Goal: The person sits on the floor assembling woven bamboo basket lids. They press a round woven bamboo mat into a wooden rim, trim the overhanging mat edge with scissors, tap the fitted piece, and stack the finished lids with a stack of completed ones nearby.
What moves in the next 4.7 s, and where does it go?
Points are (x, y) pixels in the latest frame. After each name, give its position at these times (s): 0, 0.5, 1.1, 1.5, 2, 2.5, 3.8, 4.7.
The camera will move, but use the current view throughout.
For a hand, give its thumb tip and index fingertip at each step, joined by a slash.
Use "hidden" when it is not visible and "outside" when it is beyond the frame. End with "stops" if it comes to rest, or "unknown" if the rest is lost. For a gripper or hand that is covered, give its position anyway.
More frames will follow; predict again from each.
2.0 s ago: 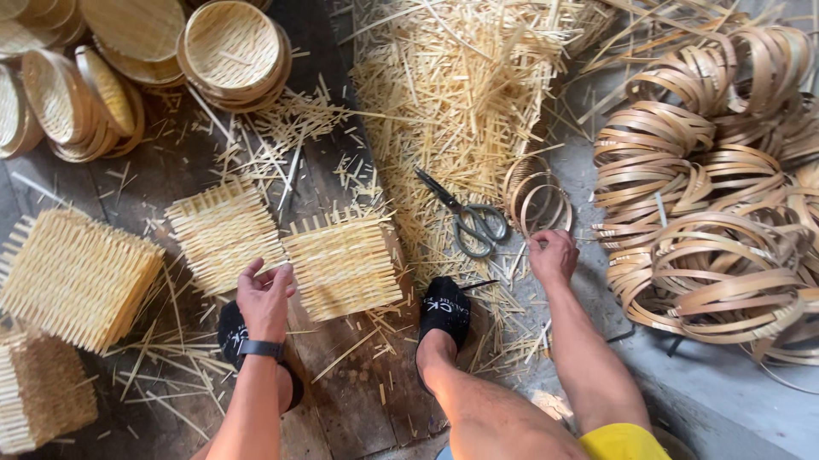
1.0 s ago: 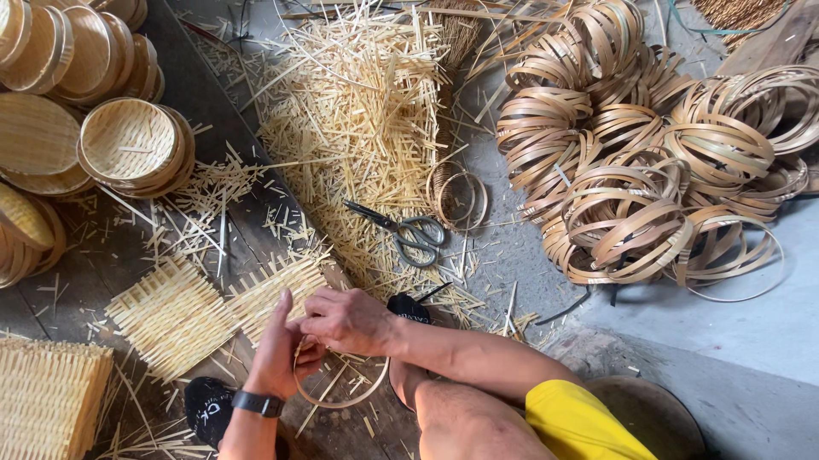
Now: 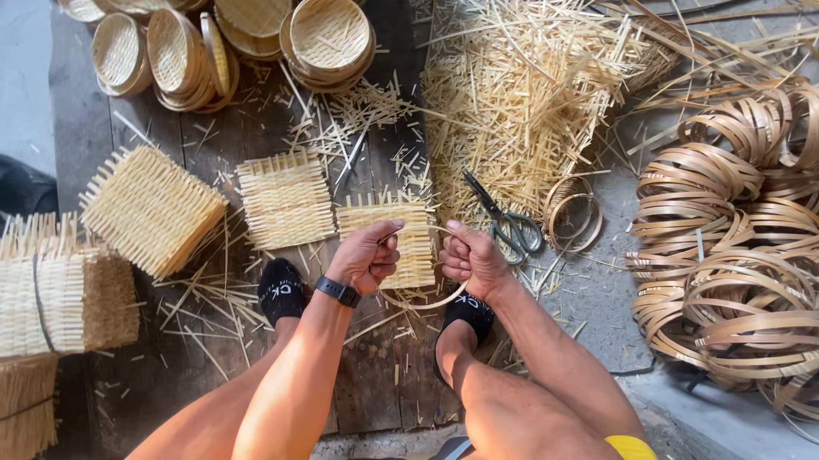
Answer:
thin bamboo rim ring: (425, 267) (390, 249) (381, 248) (380, 252) (376, 241) (370, 236) hidden (412, 228)
woven bamboo mat: (388, 240) (388, 240) (388, 240) (388, 240) (388, 240) (382, 226) (406, 220) (421, 220)
round wooden mold with handle: hidden hidden hidden hidden hidden hidden (385, 230) (412, 229)
left hand: (397, 221)/(385, 241) (349, 232)/(348, 232) (349, 242)/(342, 236) (347, 251)/(342, 248) (340, 237)/(333, 235) (346, 217)/(343, 205) (389, 236)/(388, 227) (407, 248)/(426, 211)
right hand: (453, 222)/(467, 248) (429, 233)/(432, 227) (411, 237)/(414, 233) (407, 239)/(411, 236) (405, 229)/(410, 224) (379, 251)/(386, 271) (553, 197)/(561, 196) (486, 254)/(504, 249)

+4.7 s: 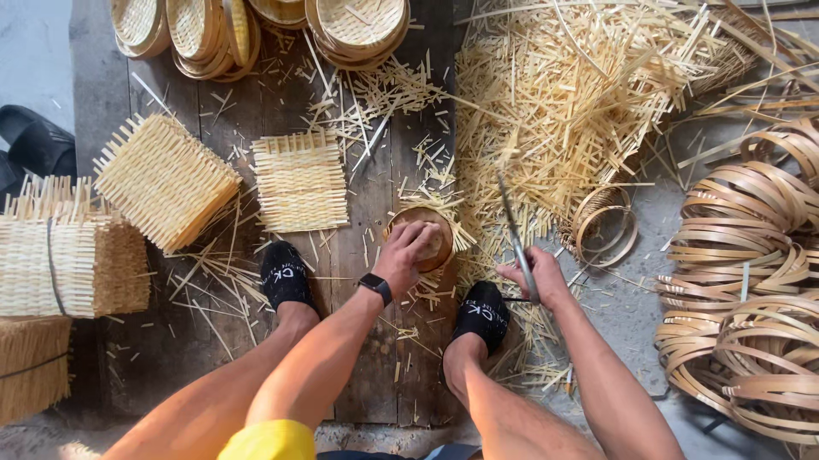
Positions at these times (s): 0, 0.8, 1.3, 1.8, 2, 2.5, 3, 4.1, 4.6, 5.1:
large metal scissors: (518, 243) (485, 258) (491, 244) (485, 240) (482, 238) (484, 237) (482, 237) (473, 235) (485, 239) (484, 239)
woven bamboo mat: (433, 227) (412, 225) (420, 234) (419, 238) (417, 236) (415, 236) hidden hidden hidden hidden
left hand: (413, 257)/(437, 222) (429, 256)/(421, 230) (437, 257)/(433, 237) (428, 265)/(421, 229) (424, 265)/(419, 227) (421, 258)/(402, 217) (409, 263)/(425, 227) (418, 259)/(438, 239) (417, 272)/(424, 223) (411, 271)/(435, 238)
right hand: (498, 270)/(519, 266) (478, 274)/(507, 266) (498, 253)/(519, 248) (494, 261)/(520, 246) (504, 249)/(514, 242) (509, 244)/(515, 240) (502, 251)/(518, 239) (496, 245)/(503, 237) (505, 245)/(515, 243) (514, 244)/(518, 246)

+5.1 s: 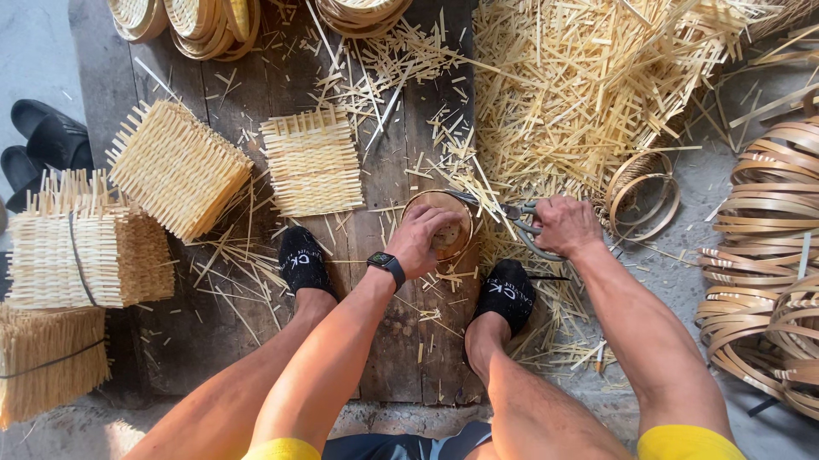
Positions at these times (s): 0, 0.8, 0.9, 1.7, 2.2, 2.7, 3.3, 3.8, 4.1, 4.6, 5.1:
large metal scissors: (512, 213) (543, 189) (561, 185) (550, 188) stops
thin bamboo rim ring: (438, 224) (439, 229) (448, 228) (457, 242) (452, 236) (457, 233) (409, 166) hidden hidden hidden hidden
woven bamboo mat: hidden hidden hidden hidden hidden (457, 235) (409, 166) hidden hidden hidden hidden
round wooden mold with handle: (440, 226) (442, 231) (449, 229) (458, 242) (453, 233) (467, 246) (486, 238) (468, 231) (443, 223) (426, 223) (426, 223)
woven bamboo mat: (312, 162) (312, 162) (312, 162) (312, 162) (312, 162) (312, 162) (312, 162) (312, 162) (312, 162) (320, 161) (284, 162)
left hand: (434, 251)/(459, 216) (444, 261)/(460, 224) (455, 255)/(448, 210) (442, 215)/(432, 213) (431, 245)/(435, 246) (453, 238)/(443, 231) (378, 131)/(378, 144) (440, 183)/(440, 217) (409, 200)/(402, 194) (295, 184)/(278, 189) (251, 179)/(244, 181)
right hand: (544, 218)/(549, 220) (541, 209)/(572, 207) (540, 213)/(588, 202) (480, 221)/(481, 223) (476, 236)/(476, 240) (460, 249)/(470, 243) (508, 233)/(491, 238) (500, 226)/(473, 223) (458, 227)/(457, 215) (455, 237)/(451, 243) (465, 237)/(457, 244)

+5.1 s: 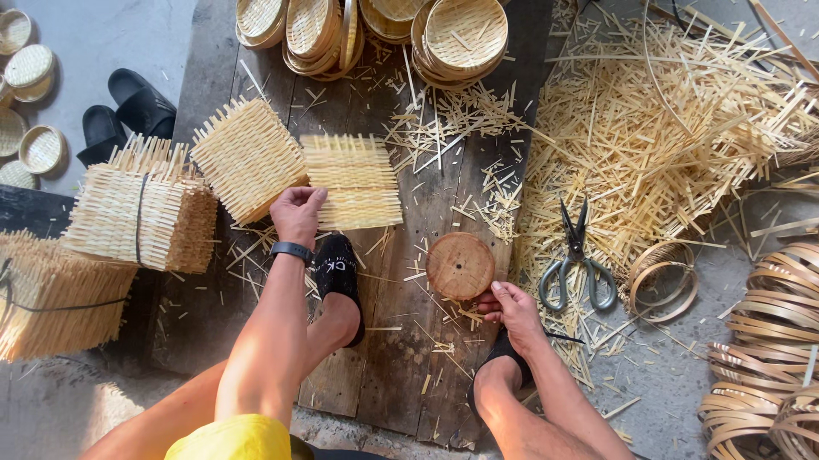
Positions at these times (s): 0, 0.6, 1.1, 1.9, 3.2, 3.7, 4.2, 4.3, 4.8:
woven bamboo mat: (351, 181) (374, 198) (461, 253) (459, 271) (458, 282) stops
woven bamboo mat: hidden (379, 229) (361, 221) stops
thin bamboo rim ring: hidden hidden hidden hidden (506, 399) (509, 385) (490, 333) (479, 332) (461, 296)
left hand: (320, 189)/(313, 190) (356, 212)/(355, 208) (422, 259)/(420, 252) (430, 271)/(414, 251) (490, 279)/(486, 334) (483, 260)/(486, 311) (468, 261)/(460, 276) (468, 261)/(453, 280) (436, 239)/(442, 247)
right hand: (496, 285)/(486, 291) (497, 289)/(488, 293) (518, 269)/(508, 261) (596, 280)/(609, 279) (498, 353)/(500, 339) (490, 326)/(503, 320) (550, 283)/(533, 312) (533, 279)/(530, 314) (520, 277)/(512, 281)

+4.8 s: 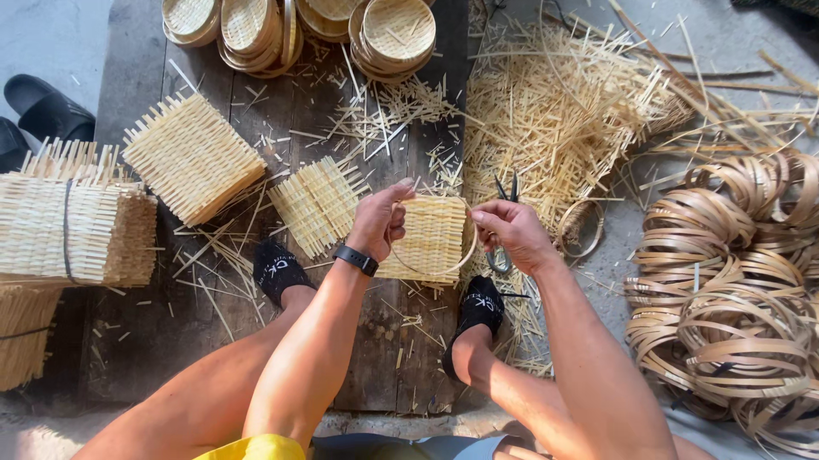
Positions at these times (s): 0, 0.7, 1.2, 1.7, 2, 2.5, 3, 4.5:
woven bamboo mat: (421, 238) (421, 238) (421, 238) (421, 238) (421, 238) (429, 227) (428, 223) (457, 197)
thin bamboo rim ring: (431, 236) (419, 238) (418, 245) (419, 242) (419, 240) (423, 239) (425, 229) (437, 211)
left hand: (404, 190)/(409, 197) (389, 227)/(385, 223) (390, 237)/(383, 232) (390, 229)/(385, 228) (390, 228)/(384, 225) (425, 208)/(427, 203) (427, 201)/(425, 198) (445, 238)/(446, 207)
right hand: (477, 211)/(471, 217) (450, 234)/(453, 228) (448, 239)/(452, 232) (448, 236)/(452, 229) (447, 236)/(451, 228) (408, 265)/(406, 277) (446, 220)/(451, 223) (510, 247)/(513, 241)

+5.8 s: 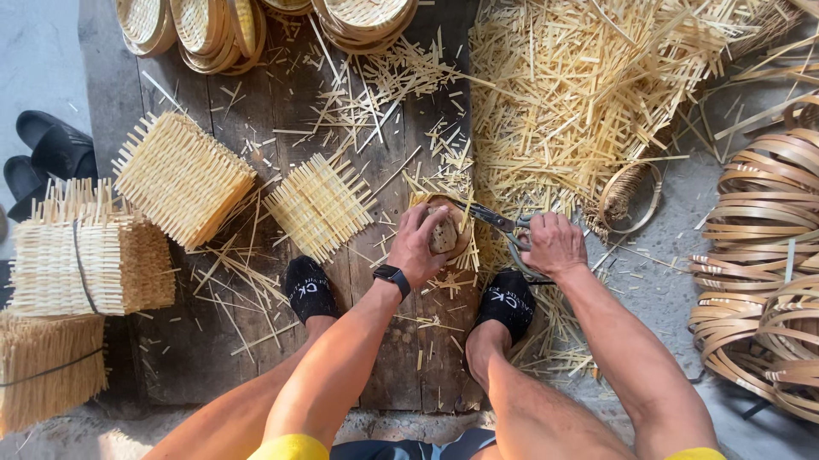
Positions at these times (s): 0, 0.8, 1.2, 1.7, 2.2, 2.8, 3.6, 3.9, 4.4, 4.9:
large metal scissors: (507, 226) (506, 225) (504, 224) (501, 223) (497, 220) (495, 219) (492, 221) (511, 214) (529, 208) (554, 207)
round wooden mold with handle: (443, 230) (441, 229) (443, 232) (436, 227) (439, 229) (440, 228) (440, 235) (439, 234) (443, 235) (445, 249)
thin bamboo rim ring: (439, 226) (438, 230) (441, 232) (433, 227) (438, 228) (440, 228) (439, 234) (438, 231) (444, 233) (444, 246)
left hand: (452, 253)/(447, 208) (431, 250)/(435, 208) (425, 252)/(446, 217) (454, 251)/(451, 213) (434, 256)/(460, 232) (440, 256)/(447, 206) (438, 257)/(458, 226) (444, 262)/(458, 233) (447, 259)/(457, 226) (436, 221)/(430, 211)
right hand: (527, 236)/(540, 229) (528, 234)/(539, 228) (523, 235)/(537, 227) (522, 235)/(536, 227) (515, 236)/(530, 224) (513, 240)/(530, 222) (511, 240)/(529, 221) (527, 228)/(544, 227) (533, 229)/(557, 227) (477, 237)/(480, 227)

